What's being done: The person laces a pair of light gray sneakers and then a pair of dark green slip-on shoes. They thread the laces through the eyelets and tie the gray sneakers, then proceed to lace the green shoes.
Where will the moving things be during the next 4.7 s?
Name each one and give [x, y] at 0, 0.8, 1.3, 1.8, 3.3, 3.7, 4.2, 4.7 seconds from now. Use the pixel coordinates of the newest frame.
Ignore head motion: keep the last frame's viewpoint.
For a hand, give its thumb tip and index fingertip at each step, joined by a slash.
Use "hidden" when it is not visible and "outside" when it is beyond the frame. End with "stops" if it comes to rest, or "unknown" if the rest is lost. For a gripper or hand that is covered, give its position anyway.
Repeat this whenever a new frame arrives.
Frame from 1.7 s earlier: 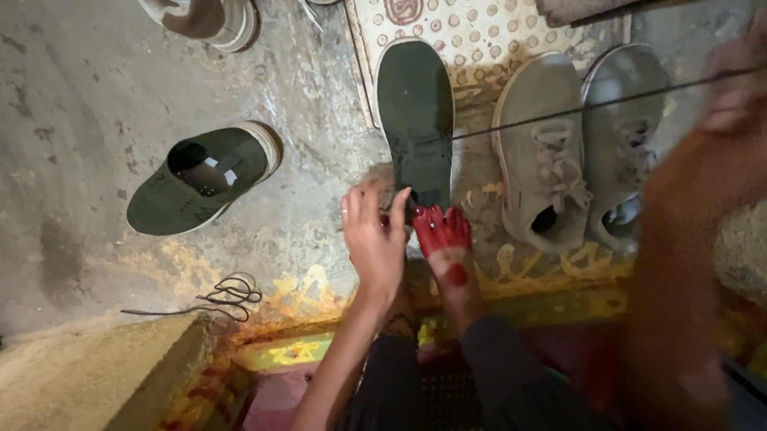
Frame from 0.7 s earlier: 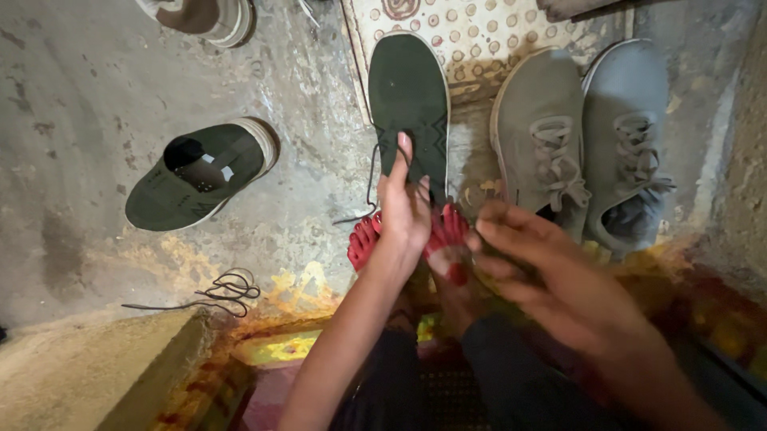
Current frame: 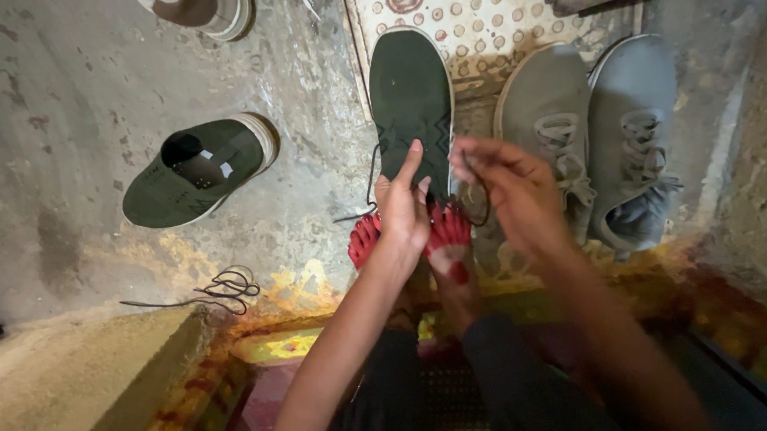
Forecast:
black shoelace: [479, 192] [477, 170] [472, 170] [470, 175] [451, 158] [410, 156] [416, 162] [457, 175]
left hand: [417, 147]/[409, 144] [415, 161]/[402, 150] [421, 161]/[410, 151] [424, 167]/[417, 155] [419, 163]/[416, 155] [409, 168]/[410, 156] [410, 158]/[417, 157] [375, 158]/[398, 149]
right hand: [481, 166]/[467, 145] [437, 133]/[433, 118] [437, 139]/[443, 128] [438, 142]/[447, 135] [416, 142]/[432, 132] [415, 139]/[418, 138] [422, 169]/[429, 145] [448, 183]/[449, 173]

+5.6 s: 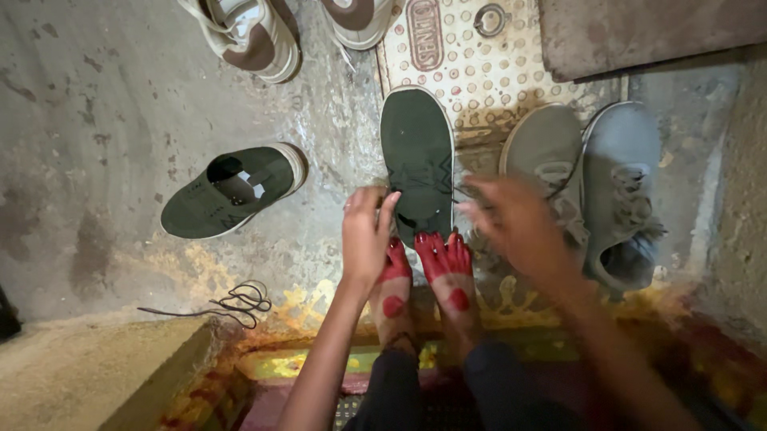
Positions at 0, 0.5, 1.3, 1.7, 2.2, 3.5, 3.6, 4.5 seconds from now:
dark green slip-on shoe: [418, 165] [418, 165] [418, 165] [418, 165] [418, 165] [413, 163] [414, 166] [422, 148]
black shoelace: [453, 192] [458, 184] [482, 198] [474, 197] [488, 209] [454, 200] [446, 195] [413, 152]
left hand: [393, 197]/[386, 191] [380, 196]/[383, 207] [376, 220]/[382, 229] [367, 218]/[372, 227] [376, 269]/[382, 264] [401, 204]/[419, 214] [380, 220]/[388, 220] [401, 200]/[412, 186]
right hand: [447, 223]/[448, 205] [475, 188]/[480, 186] [426, 256]/[423, 239] [431, 257]/[428, 242] [450, 242]/[444, 223] [455, 178]/[451, 167] [453, 180]/[445, 162] [404, 175]/[397, 163]

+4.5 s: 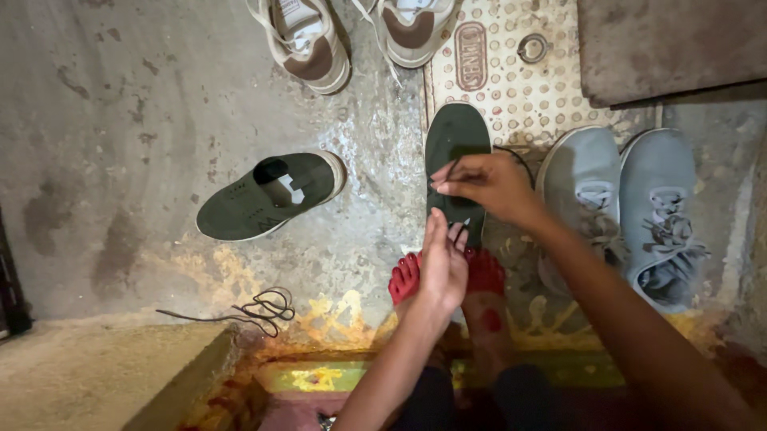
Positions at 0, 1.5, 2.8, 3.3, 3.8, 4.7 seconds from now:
dark green slip-on shoe: [457, 168] [425, 202] [433, 216] stops
black shoelace: [453, 168] [466, 172] [440, 161] [449, 167] [425, 173] [430, 173]
left hand: [436, 215]/[444, 204] [403, 207]/[394, 195] [428, 220]/[425, 208] [426, 222]/[424, 208] [425, 221]/[426, 212] [439, 242]/[437, 225]
right hand: [443, 188]/[437, 178] [445, 189]/[443, 181] [426, 204]/[425, 197] [429, 201]/[429, 193] [435, 199]/[432, 190] [425, 206]/[432, 197]

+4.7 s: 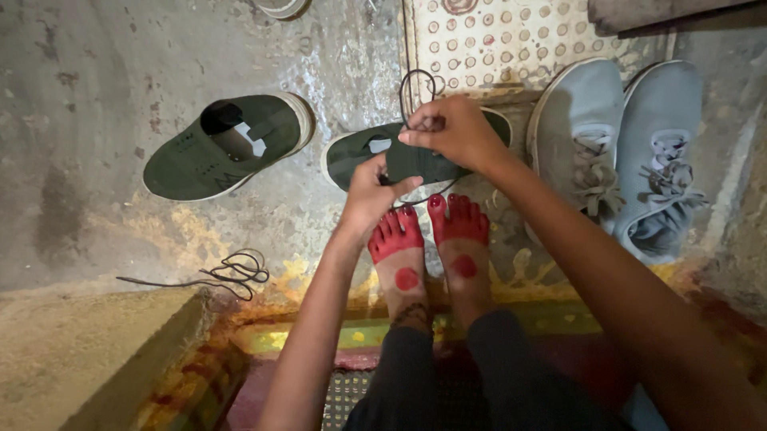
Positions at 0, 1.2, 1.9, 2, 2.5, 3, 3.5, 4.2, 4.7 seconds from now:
dark green slip-on shoe: [415, 153] [414, 150] [417, 149] [417, 149] [416, 149] [422, 151] [424, 149] [424, 149] [422, 139]
black shoelace: [410, 102] [413, 109] [415, 114] [415, 114] [415, 116] [423, 114] [420, 111] [414, 114] [423, 194]
left hand: [421, 182]/[418, 164] [411, 180]/[409, 178] [413, 180]/[412, 167] [413, 181]/[412, 169] [407, 172]/[417, 168] [411, 167]/[418, 172] [415, 169]/[417, 170] [414, 163]/[410, 161] [396, 144]/[405, 138]
right hand: [405, 141]/[412, 131] [421, 162]/[413, 143] [423, 191]/[418, 169] [422, 190]/[420, 169] [411, 200]/[423, 179] [424, 191]/[417, 174] [427, 196]/[426, 172] [427, 203]/[426, 177] [457, 324]/[470, 324]

